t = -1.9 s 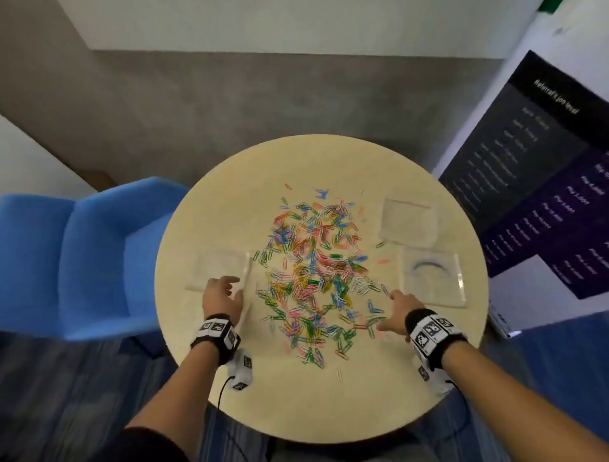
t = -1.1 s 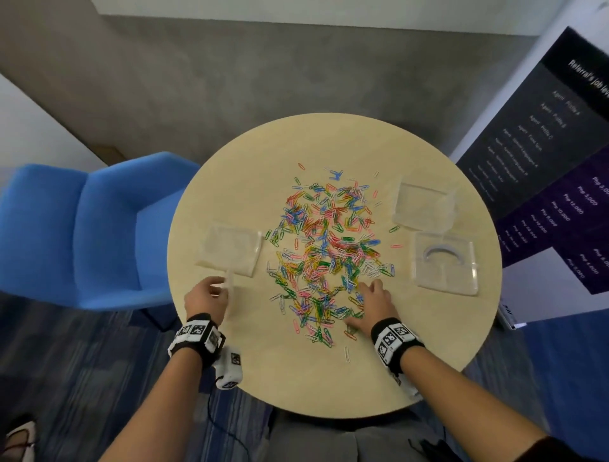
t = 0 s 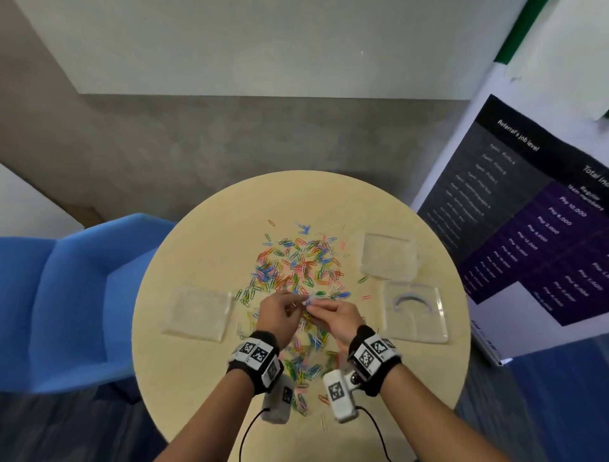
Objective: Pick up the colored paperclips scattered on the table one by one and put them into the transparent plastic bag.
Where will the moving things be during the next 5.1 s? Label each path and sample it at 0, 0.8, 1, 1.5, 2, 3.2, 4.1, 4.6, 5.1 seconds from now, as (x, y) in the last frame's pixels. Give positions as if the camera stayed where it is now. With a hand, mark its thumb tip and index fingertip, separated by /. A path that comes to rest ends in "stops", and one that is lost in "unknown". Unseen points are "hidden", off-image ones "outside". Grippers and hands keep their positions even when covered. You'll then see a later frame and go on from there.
small transparent plastic bag: (299, 314) (288, 307) (278, 300) (270, 306) (303, 306) (256, 318) (287, 327) (306, 328) (288, 320)
left hand: (299, 304)/(306, 296) (288, 294)/(290, 283) (274, 291)/(275, 286) (265, 289)/(266, 293) (297, 304)/(297, 303) (248, 310)/(248, 305) (279, 315)/(279, 308) (307, 314)/(309, 303) (286, 304)/(286, 295)
right hand: (309, 309)/(308, 305) (303, 298)/(294, 295) (335, 302)/(334, 294) (345, 321)/(336, 319) (315, 292)/(311, 285) (308, 373)/(328, 330) (327, 311)/(324, 305) (312, 311)/(306, 310) (297, 308)/(290, 296)

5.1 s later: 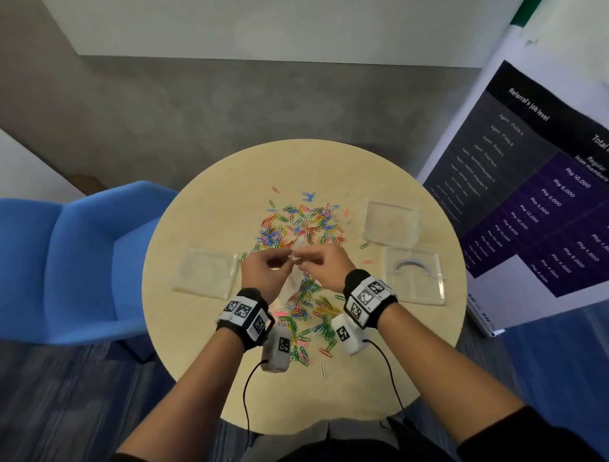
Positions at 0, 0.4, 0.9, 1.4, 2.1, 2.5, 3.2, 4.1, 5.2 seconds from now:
small transparent plastic bag: (293, 274) (283, 273) (272, 278) (297, 281) (266, 280) (234, 274) (259, 274) (298, 271) (292, 253)
left hand: (291, 260)/(291, 252) (271, 262)/(272, 255) (266, 262)/(265, 258) (295, 259)/(295, 258) (259, 260)/(262, 256) (221, 257)/(224, 257) (251, 258)/(253, 259) (298, 247)/(298, 244) (286, 238)/(287, 238)
right hand: (302, 264)/(295, 254) (317, 339)/(326, 291) (330, 304)/(331, 308) (304, 256)/(301, 252) (269, 271)/(262, 258) (275, 341)/(264, 319) (314, 294)/(315, 289) (306, 254)/(302, 239) (322, 282)/(326, 262)

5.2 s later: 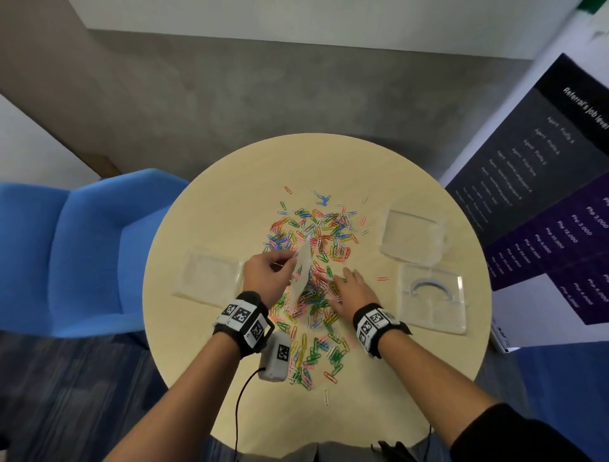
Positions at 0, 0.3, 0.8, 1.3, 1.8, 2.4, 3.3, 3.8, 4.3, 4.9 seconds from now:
small transparent plastic bag: (301, 273) (309, 279) (323, 293) (320, 298) (303, 287) (293, 292) (315, 297) (300, 291) (304, 302) (314, 319)
bunch of colored paperclips: hidden (337, 301) (341, 270) hidden hidden hidden hidden hidden hidden hidden
bunch of colored paperclips: hidden hidden hidden hidden hidden hidden hidden hidden (331, 332) (317, 291)
left hand: (295, 257)/(296, 256) (303, 264)/(305, 262) (323, 271)/(325, 269) (319, 270)/(323, 265) (294, 271)/(296, 268) (285, 277)/(288, 274) (305, 277)/(308, 274) (288, 275)/(291, 271) (293, 285)/(297, 281) (310, 291)/(315, 287)
right hand: (332, 299)/(337, 276) (349, 297)/(342, 295) (338, 270)/(335, 264) (327, 280)/(320, 273) (326, 310)/(339, 284) (347, 312)/(344, 309) (329, 272)/(325, 268) (326, 361)/(325, 321) (339, 332)/(335, 331) (324, 291)/(321, 285)

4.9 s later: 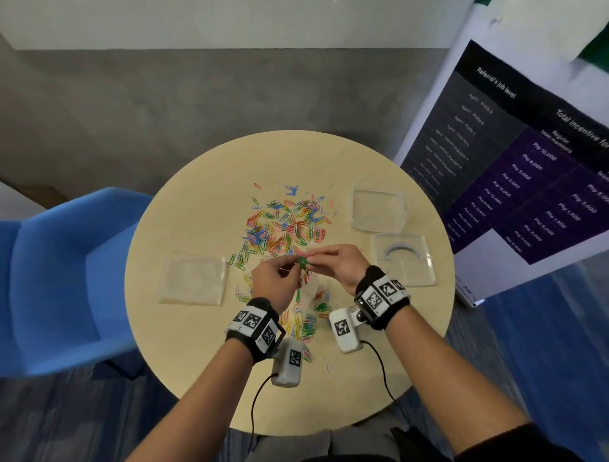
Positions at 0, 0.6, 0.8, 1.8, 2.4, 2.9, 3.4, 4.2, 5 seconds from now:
small transparent plastic bag: (304, 288) (297, 266) (288, 267) (296, 271) (300, 271) (299, 264) (279, 270) (264, 277) (271, 281)
left hand: (297, 263)/(301, 259) (281, 251)/(283, 249) (271, 257)/(275, 253) (284, 258)/(287, 258) (300, 252)/(298, 255) (290, 250)/(295, 252) (267, 251)/(272, 256) (254, 258)/(262, 267) (261, 263)/(269, 262)
right hand: (309, 260)/(305, 256) (333, 267)/(328, 260) (305, 308)/(306, 283) (330, 254)/(325, 249) (307, 261)/(304, 265) (333, 247)/(318, 246) (344, 298)/(333, 273) (305, 311)/(313, 282) (312, 266)/(307, 266)

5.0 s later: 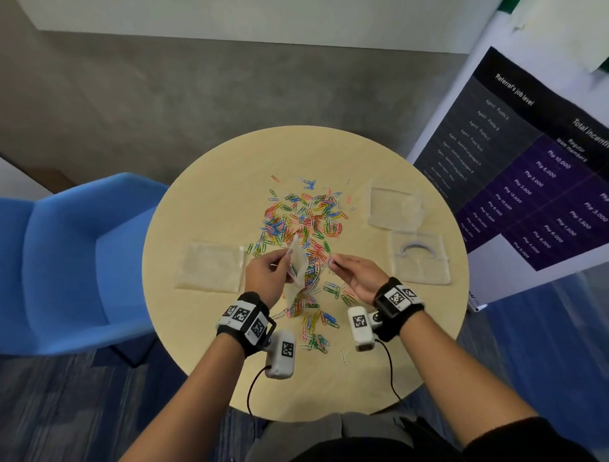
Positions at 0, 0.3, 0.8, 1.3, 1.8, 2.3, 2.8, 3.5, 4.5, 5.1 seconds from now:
small transparent plastic bag: (297, 270) (308, 272) (280, 254) (269, 265) (282, 253) (307, 257) (302, 263) (283, 251) (294, 262) (297, 268)
bunch of colored paperclips: hidden hidden hidden hidden (327, 263) (307, 236) hidden hidden hidden hidden
left hand: (288, 251)/(294, 251) (298, 249)/(303, 245) (267, 233)/(271, 233) (256, 247)/(262, 244) (272, 238)/(277, 236) (294, 237)/(297, 232) (297, 238)/(304, 231) (271, 235)/(274, 232) (284, 243)/(288, 238) (292, 250)/(295, 244)
right hand: (336, 257)/(330, 258) (307, 253)/(303, 249) (298, 300)/(302, 268) (315, 306)/(303, 297) (331, 266)/(331, 261) (314, 237)/(313, 232) (300, 247)/(300, 249) (300, 282)/(306, 255) (328, 237)/(326, 232) (300, 263)/(290, 257)

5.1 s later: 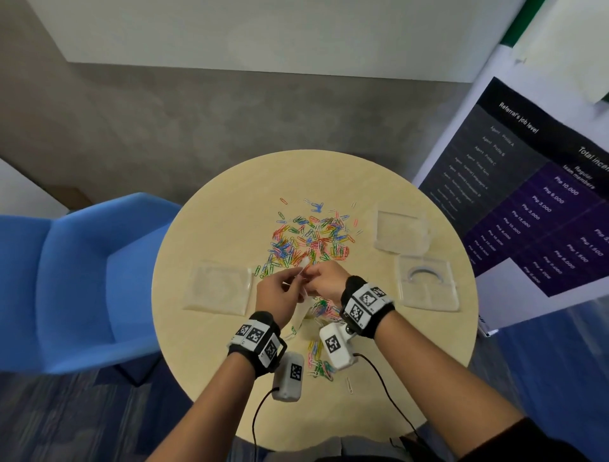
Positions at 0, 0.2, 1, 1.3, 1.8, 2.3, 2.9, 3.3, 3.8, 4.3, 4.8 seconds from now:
small transparent plastic bag: (304, 293) (307, 296) (291, 297) (288, 300) (302, 291) (317, 294) (291, 293) (298, 302) (298, 304) (310, 305) (304, 291)
bunch of colored paperclips: hidden hidden hidden hidden hidden hidden hidden (323, 326) (330, 286) (312, 288) hidden
left hand: (299, 276)/(302, 269) (301, 281)/(306, 272) (277, 285)/(282, 276) (272, 287)/(277, 278) (287, 280)/(292, 273) (308, 277)/(311, 267) (277, 280)/(282, 272) (282, 290)/(287, 281) (286, 287)/(292, 279) (303, 285)/(308, 277) (291, 275)/(299, 268)
right hand: (307, 288)/(297, 282) (306, 283)/(302, 286) (321, 312)/(343, 295) (323, 318)/(318, 304) (344, 294)/(344, 291) (316, 275)/(315, 267) (314, 360)/(320, 312) (334, 330)/(329, 324) (330, 286)/(327, 280) (319, 292)/(311, 278) (332, 325)/(339, 296)

